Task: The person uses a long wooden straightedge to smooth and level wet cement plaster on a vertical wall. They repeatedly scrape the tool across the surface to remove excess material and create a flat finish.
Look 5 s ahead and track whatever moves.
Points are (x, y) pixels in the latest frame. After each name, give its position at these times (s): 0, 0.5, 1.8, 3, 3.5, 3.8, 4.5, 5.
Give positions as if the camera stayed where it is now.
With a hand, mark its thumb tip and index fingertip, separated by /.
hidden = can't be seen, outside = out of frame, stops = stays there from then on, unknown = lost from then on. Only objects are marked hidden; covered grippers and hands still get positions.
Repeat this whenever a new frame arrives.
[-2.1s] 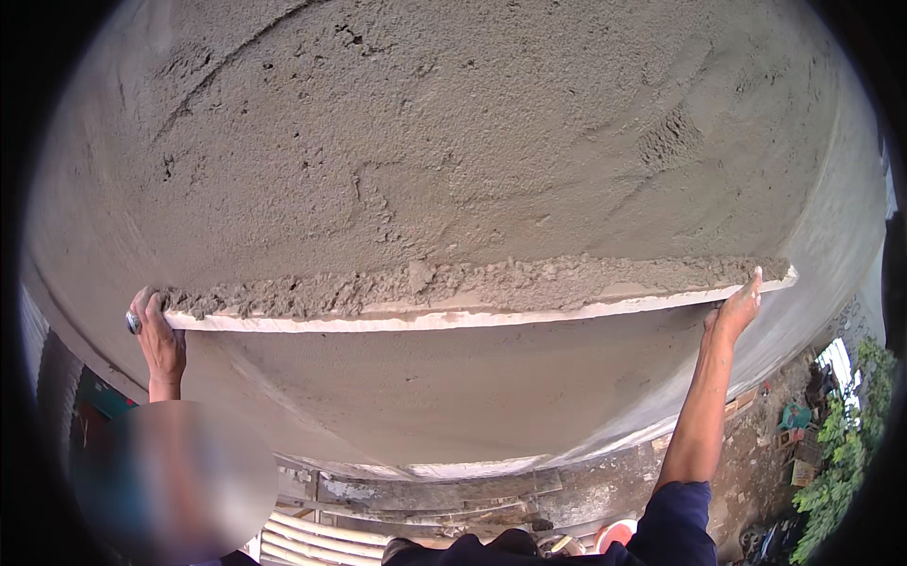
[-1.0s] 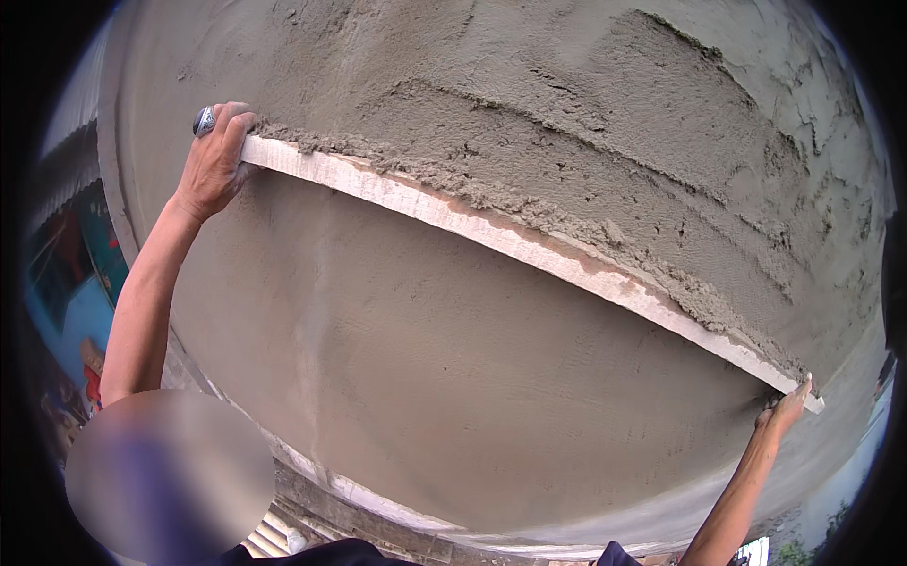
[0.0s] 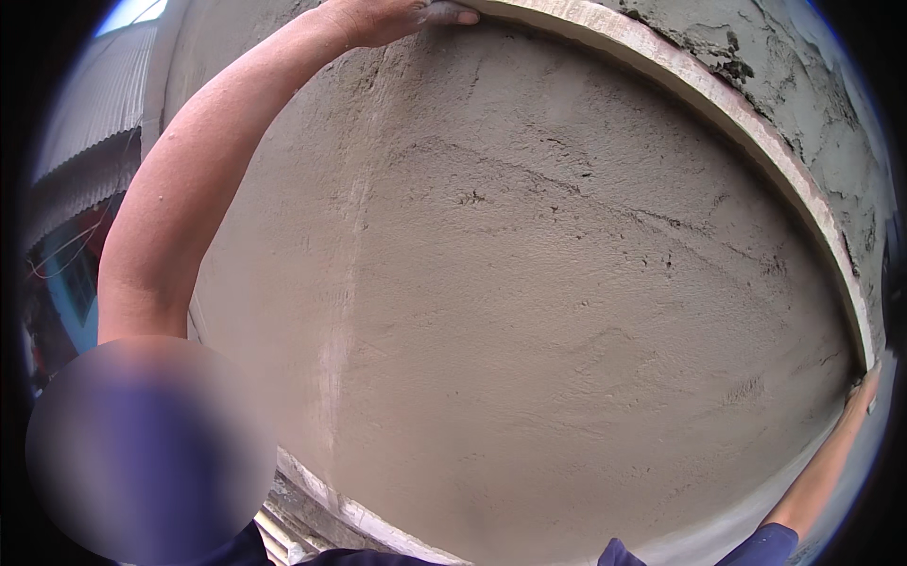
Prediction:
long wooden straightedge: (730, 110) (736, 93) (453, 452) outside outside outside outside outside
left hand: (448, 13)/outside outside (289, 341)/(272, 317) (328, 444)/(355, 462) (347, 455)/(353, 465) (367, 462)/(382, 469) (427, 502)/(447, 509) (492, 537)/(512, 546)
right hand: (876, 357)/(865, 358) (881, 340)/(870, 343) (666, 530)/(664, 530) outside outside outside outside outside

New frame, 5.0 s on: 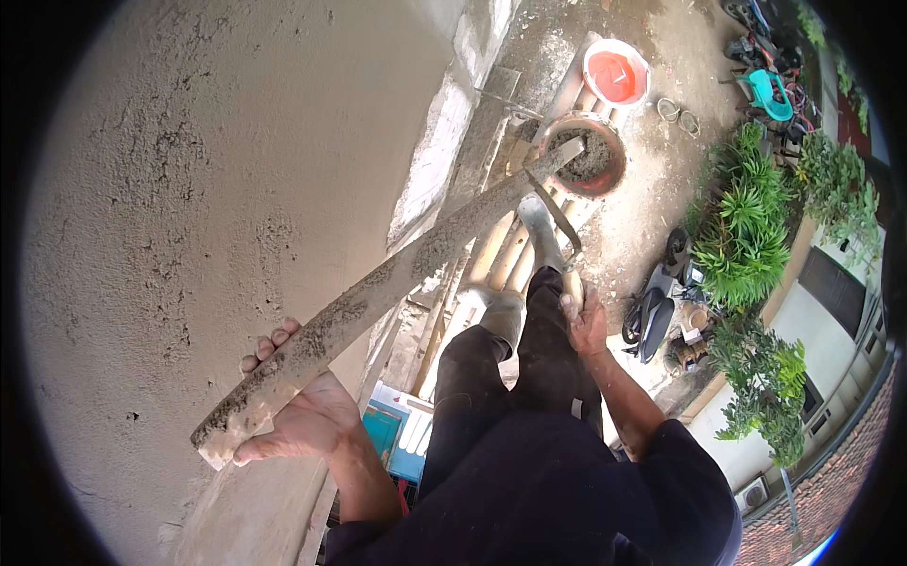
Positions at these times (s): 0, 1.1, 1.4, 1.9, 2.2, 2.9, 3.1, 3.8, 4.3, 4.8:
long wooden straightedge: (422, 258) (387, 329) (335, 354) (366, 332) (407, 325) (407, 326) (391, 351) (306, 545) outside (262, 480)
pointed trowel with wooden handle: (564, 235) (578, 191) (489, 270) (242, 414) hidden (127, 231) (400, 149) (607, 228) hidden hidden
left hand: (239, 470)/(247, 359) (250, 480)/(241, 364) (230, 445)/(241, 331) (305, 367)/(295, 332) (321, 375)/(322, 358) (327, 382)/(331, 363) (306, 400)/(316, 377) outside outside (283, 558)/(263, 537)
right hand: (566, 297)/(577, 284) (595, 222)/(583, 231) (540, 340)/(514, 354) outside/(288, 530) unknown

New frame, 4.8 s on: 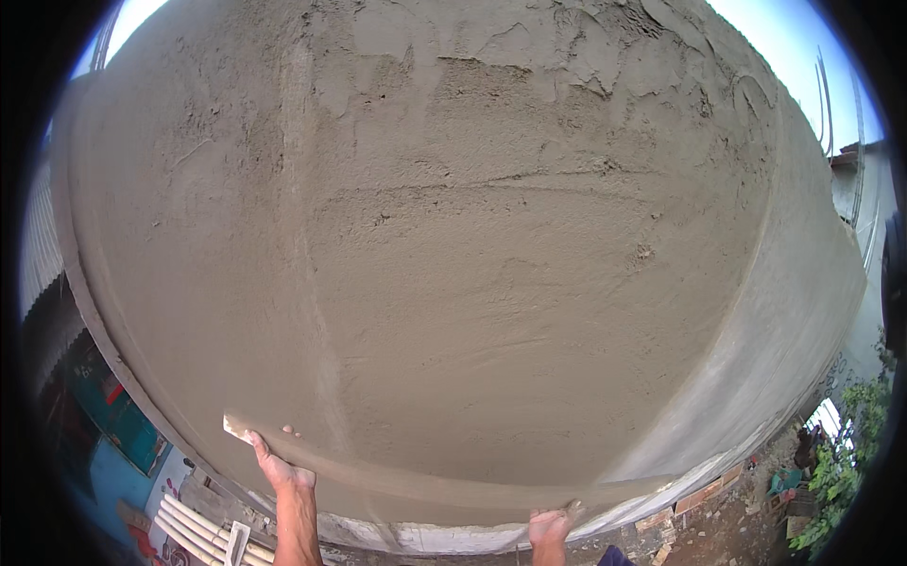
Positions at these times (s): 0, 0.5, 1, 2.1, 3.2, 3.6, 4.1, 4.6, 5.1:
long wooden straightedge: (439, 491) (570, 391) (375, 189) (333, 242) (400, 150) (408, 155) (428, 148) (446, 144) (444, 148)
left hand: (248, 433)/(272, 422) (344, 497)/(364, 494) (353, 440)/(377, 441) (351, 433)/(378, 442) (364, 429)/(382, 442) (363, 432)/(382, 446) (367, 431)/(388, 441) (371, 432)/(392, 440) (376, 424)/(398, 434)
right hand: (578, 503)/(562, 491) (545, 392)/(574, 376) (302, 216)/(347, 153) (263, 105)/(292, 70) (328, 111)/(371, 63) (334, 132)/(376, 84) (349, 124)/(397, 83) (372, 113)/(415, 71) (388, 62)/(430, 42)

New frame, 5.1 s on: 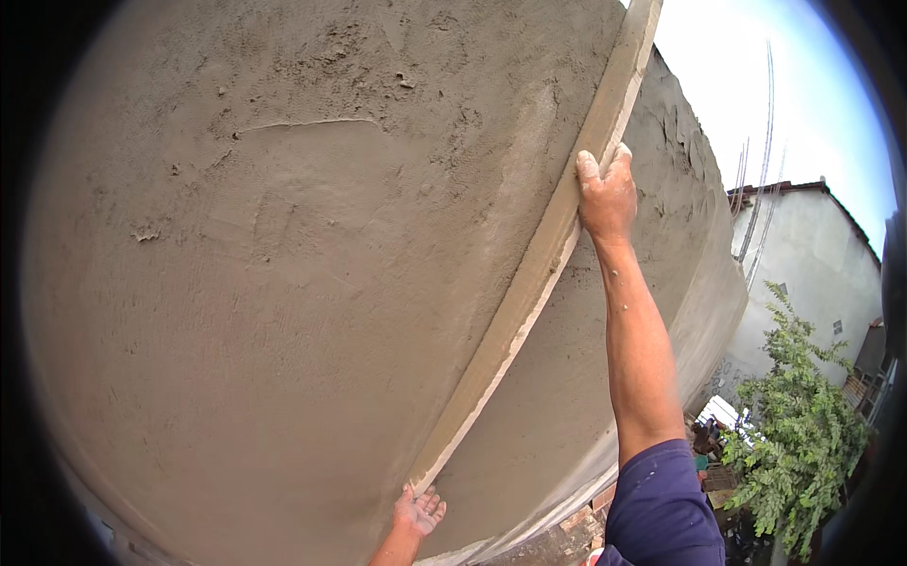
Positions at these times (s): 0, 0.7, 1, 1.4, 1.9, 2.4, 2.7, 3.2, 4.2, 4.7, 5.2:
long wooden straightedge: (558, 233) (556, 240) (572, 235) (579, 246) (585, 252) (577, 254) (579, 241) (572, 220) (572, 255) (545, 279) (533, 237)
left hand: (402, 486)/(426, 490) (391, 498)/(411, 502) (404, 479)/(424, 483) (409, 481)/(432, 484) (409, 483)/(431, 486) (404, 486)/(427, 488) (409, 486)/(433, 487) (412, 479)/(438, 480) (416, 477)/(435, 479) (396, 500)/(418, 502) (410, 492)/(433, 494)
right hand: (586, 158)/(606, 151) (563, 202)/(598, 187) (612, 141)/(630, 146) (613, 162)/(629, 165) (626, 165)/(636, 173) (613, 180)/(627, 184) (614, 161)/(625, 172) (609, 123)/(624, 134) (622, 123)/(643, 132) (555, 233)/(576, 234) (544, 224)/(568, 226)

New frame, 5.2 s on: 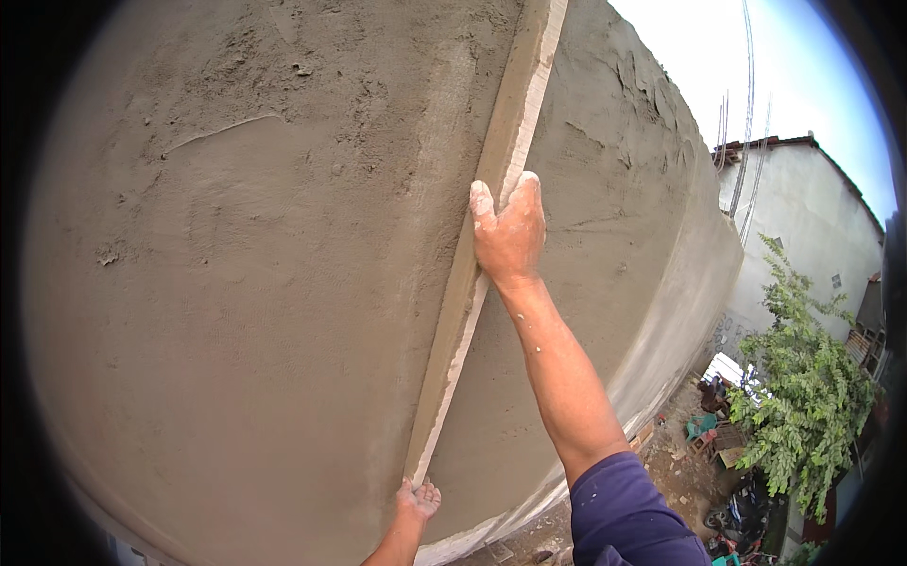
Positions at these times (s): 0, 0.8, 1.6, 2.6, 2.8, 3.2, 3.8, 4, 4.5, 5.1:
long wooden straightedge: (489, 205) (499, 203) (526, 212) (540, 209) (545, 206) (546, 219) (549, 229) (544, 230) (536, 248) (533, 236)
left hand: (402, 478)/(426, 478) (411, 469)/(427, 470) (419, 463)/(431, 465) (420, 460)/(434, 465) (417, 459)/(432, 463) (416, 458)/(431, 462) (424, 448)/(439, 451) (420, 447)/(435, 451) (416, 449)/(434, 452) (386, 465)/(399, 467)
right hand: (482, 189)/(511, 189) (496, 160)/(526, 172) (529, 148)/(555, 163) (552, 123)/(574, 140) (556, 129)/(579, 145) (563, 135)/(586, 153) (589, 100)/(614, 115) (588, 101)/(614, 116) (587, 104)/(611, 112) (569, 148)/(588, 162)

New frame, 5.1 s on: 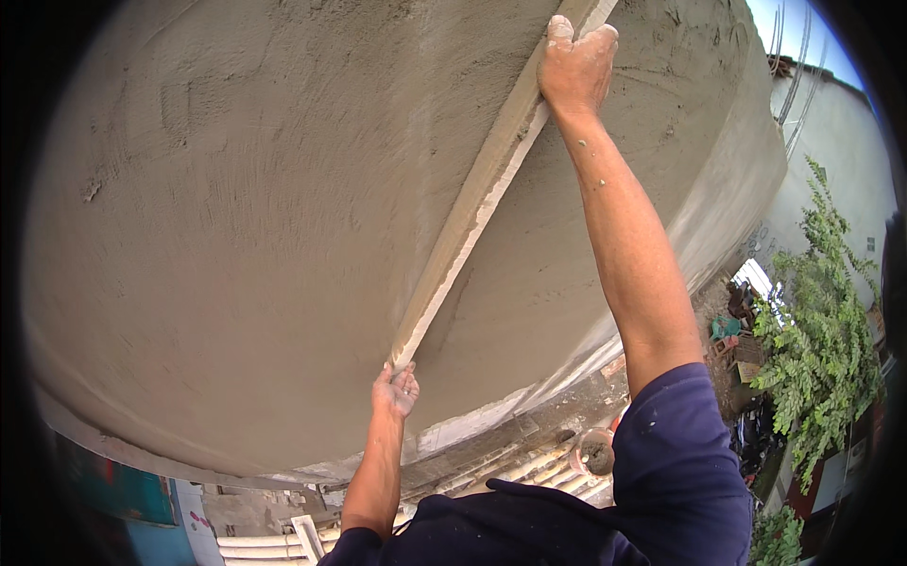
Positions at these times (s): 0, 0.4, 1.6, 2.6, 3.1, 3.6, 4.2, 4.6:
long wooden straightedge: (516, 127) (508, 101) (492, 188) (546, 91) (554, 112) (554, 137) (555, 134) (560, 145)
left hand: (383, 366)/(397, 366) (379, 367)/(394, 367) (388, 369)/(407, 366) (391, 352)/(412, 353) (386, 356)/(403, 354) (386, 367)/(404, 367) (388, 367)/(407, 368) (392, 362)/(404, 361)
right hand: (549, 23)/(582, 40) (535, 32)/(570, 40) outside/(618, 6) outside/(616, 3) (610, 1)/(632, 28) (595, 57)/(619, 75) (603, 50)/(620, 69) (617, 41)/(635, 59)

